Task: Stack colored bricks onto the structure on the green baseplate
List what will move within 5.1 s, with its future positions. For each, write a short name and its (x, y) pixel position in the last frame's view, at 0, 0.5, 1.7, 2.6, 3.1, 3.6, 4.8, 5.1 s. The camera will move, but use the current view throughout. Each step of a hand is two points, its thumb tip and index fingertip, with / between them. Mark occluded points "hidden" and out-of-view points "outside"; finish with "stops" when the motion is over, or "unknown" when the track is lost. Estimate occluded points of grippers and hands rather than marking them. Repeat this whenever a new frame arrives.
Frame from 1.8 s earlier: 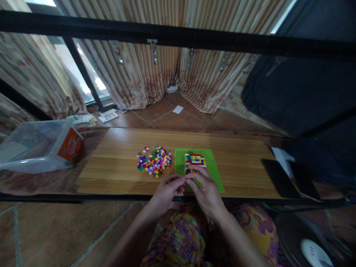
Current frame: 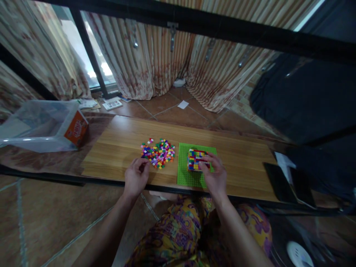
green baseplate with brick structure: (199, 163) (199, 163) (199, 163) (199, 163) (199, 163) (210, 166) stops
left hand: (149, 163)/(150, 164) (167, 149)/(170, 146) (189, 163)/(192, 163) (191, 161)/(192, 160) (201, 172)/(191, 156) (204, 169)/(200, 155) (169, 153)/(172, 153) (190, 160)/(193, 161)
right hand: (203, 162)/(203, 160) (231, 163)/(233, 160) (232, 163)/(233, 159) (232, 163)/(233, 160) stops

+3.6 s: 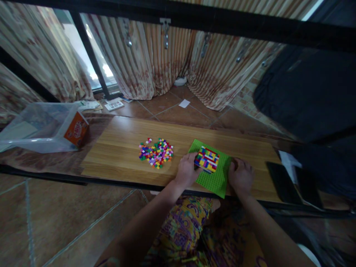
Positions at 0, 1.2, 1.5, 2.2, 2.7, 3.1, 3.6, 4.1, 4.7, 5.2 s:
small white brick: hidden hidden (189, 159) (200, 159) (198, 158) (199, 158) (199, 160) hidden hidden hidden
left hand: (202, 168)/(198, 154) (167, 153)/(170, 152) (187, 160)/(191, 160) (198, 161)/(201, 161) (195, 161)/(200, 158) (196, 161)/(201, 157) (197, 161)/(201, 162) (198, 162)/(201, 164) (179, 160)/(184, 157) (168, 151)/(171, 149)

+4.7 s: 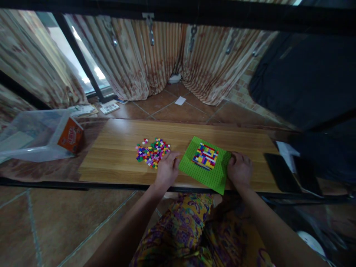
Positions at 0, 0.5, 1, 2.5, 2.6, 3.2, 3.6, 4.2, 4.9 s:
left hand: (177, 159)/(182, 155) (165, 151)/(169, 148) (170, 144)/(170, 145) (192, 156)/(196, 156) (193, 156)/(198, 155) (196, 155)/(200, 156) (197, 155)/(199, 159) (195, 155)/(199, 155) (194, 156)/(197, 153)

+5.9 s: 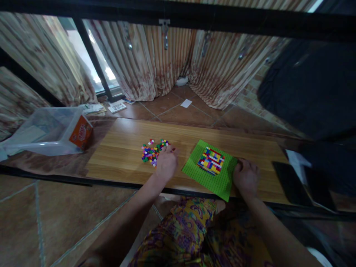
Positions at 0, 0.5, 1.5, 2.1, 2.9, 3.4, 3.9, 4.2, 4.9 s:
small toy brick: hidden (191, 154) (201, 158) (201, 158) hidden hidden hidden hidden hidden
left hand: (175, 157)/(178, 155) (188, 157)/(191, 158) (201, 160)/(203, 158) (200, 159)/(202, 158) (189, 159)/(193, 159) (157, 154)/(161, 152) (156, 155)/(160, 157) (163, 152)/(167, 151) (197, 163)/(200, 165)

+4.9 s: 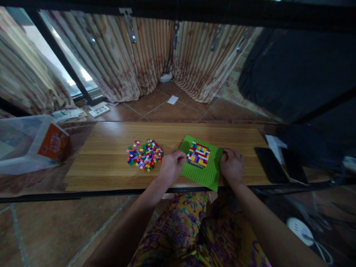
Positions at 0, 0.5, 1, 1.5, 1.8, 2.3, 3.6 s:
left hand: (184, 159)/(187, 161) (186, 159)/(189, 158) (184, 155)/(188, 154) (187, 155)/(189, 154) (186, 155)/(188, 154) (131, 160)/(133, 158) (147, 146)/(152, 141)
right hand: (226, 155)/(223, 150) (226, 155)/(223, 150) (226, 155)/(223, 150) (226, 155)/(223, 150) (226, 155)/(223, 150) (197, 158)/(202, 145) (150, 147)/(151, 140)

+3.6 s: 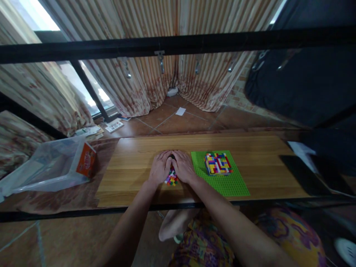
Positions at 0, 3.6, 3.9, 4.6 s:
left hand: (170, 159)/(173, 153) (172, 184)/(171, 176) (167, 185)/(168, 172) (164, 183)/(166, 171)

